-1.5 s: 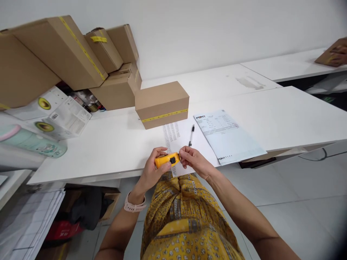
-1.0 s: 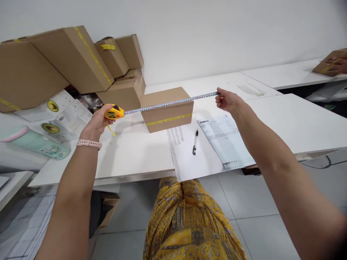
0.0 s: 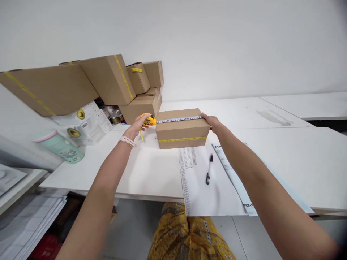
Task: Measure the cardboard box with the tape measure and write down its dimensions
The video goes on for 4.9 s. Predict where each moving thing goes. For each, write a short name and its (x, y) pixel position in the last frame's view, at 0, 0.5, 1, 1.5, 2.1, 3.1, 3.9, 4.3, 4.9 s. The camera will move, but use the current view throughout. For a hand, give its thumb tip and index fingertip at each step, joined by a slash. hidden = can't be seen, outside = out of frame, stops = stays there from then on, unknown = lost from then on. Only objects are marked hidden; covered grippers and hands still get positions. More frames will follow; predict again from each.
yellow tape measure: (149, 121) (149, 119) (188, 164) (190, 148) (189, 148) (175, 151) (183, 161) stops
small cardboard box with yellow tape stripe: (182, 128) (182, 128) (182, 128) (182, 128) (182, 128) (181, 121) (180, 117) stops
left hand: (151, 115)/(150, 118) (151, 114)/(149, 116) (189, 154)/(194, 158) (191, 133)/(194, 140) (191, 132)/(194, 141) (179, 145)/(175, 141) (187, 155)/(185, 152) (192, 156)/(186, 152) (190, 157)/(185, 153)
right hand: (201, 114)/(203, 119) (202, 112)/(208, 116) (188, 103)/(188, 109) (185, 109)/(182, 113) (184, 109)/(182, 108) (197, 103)/(198, 109) (193, 102)/(184, 99) (191, 103)/(182, 100) (190, 104)/(184, 98)

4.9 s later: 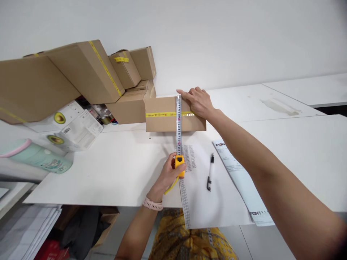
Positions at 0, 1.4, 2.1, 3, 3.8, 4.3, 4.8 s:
yellow tape measure: (179, 165) (200, 227) (164, 108) (162, 113) stops
small cardboard box with yellow tape stripe: (175, 114) (178, 123) stops
black and clear pen: (210, 172) (210, 172) (212, 169) (224, 171) (219, 168) stops
left hand: (188, 164)/(182, 157) (212, 254)/(190, 192) (170, 118)/(166, 96) (190, 167)/(194, 152) stops
right hand: (185, 99)/(178, 92) (222, 198)/(222, 204) (210, 172)/(210, 164) (219, 161)/(212, 160) (197, 166)/(204, 170) stops

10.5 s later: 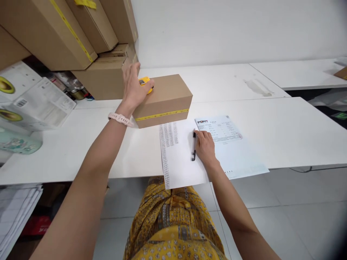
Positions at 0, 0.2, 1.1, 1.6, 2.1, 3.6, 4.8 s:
yellow tape measure: (146, 84) (147, 85) (156, 162) (98, 101) (114, 95) (153, 151) (187, 163)
left hand: (151, 85)/(144, 69) (156, 89)/(148, 79) (161, 167)/(159, 150) (102, 93)/(102, 95) unknown
right hand: (200, 139)/(193, 132) (199, 137)/(193, 133) (177, 156)/(177, 159) (201, 83)/(204, 83) (180, 84)/(181, 87) (151, 141)/(152, 141) (149, 75)/(153, 76)

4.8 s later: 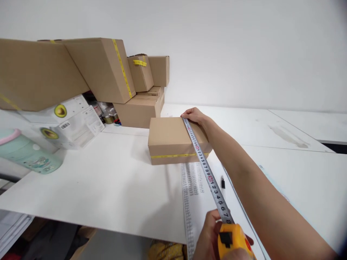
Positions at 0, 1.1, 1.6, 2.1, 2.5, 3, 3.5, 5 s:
yellow tape measure: (234, 243) (200, 167) (196, 167) (170, 170) (144, 151) (163, 157) (182, 168) (171, 211)
small cardboard box with yellow tape stripe: (178, 140) (178, 140) (178, 140) (178, 140) (180, 138) (186, 129) (185, 128) (185, 144)
left hand: (238, 235)/(233, 218) (204, 146)/(200, 146) (204, 146)/(200, 145) (174, 156)/(168, 149) (143, 147)/(140, 142) (172, 157)/(165, 146) (193, 165)/(187, 160) (179, 217)/(176, 193)
right hand: (185, 117)/(186, 117) (183, 116)/(188, 117) (182, 116)/(185, 118) (201, 101)/(198, 106) (210, 136)/(206, 129) (210, 113)/(208, 117) (209, 111)/(200, 106) (197, 140)/(197, 128)

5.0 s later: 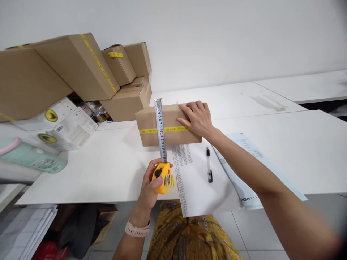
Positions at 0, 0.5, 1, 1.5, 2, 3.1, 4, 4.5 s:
yellow tape measure: (163, 178) (186, 237) (188, 240) (148, 138) (159, 115) (156, 116) stops
black and clear pen: (209, 165) (209, 165) (209, 165) (209, 163) (232, 174) (207, 166) (203, 163) (203, 164)
left hand: (164, 175)/(164, 162) (192, 254)/(190, 218) (198, 256)/(172, 200) (163, 152)/(147, 128) (166, 127)/(166, 116) (182, 199)/(184, 176) stops
right hand: (177, 119)/(178, 108) (224, 157)/(213, 150) (215, 207)/(210, 195) (204, 162)/(211, 154) (227, 170)/(222, 162) (186, 162)/(188, 165) (183, 163)/(189, 167) (183, 164)/(189, 168)

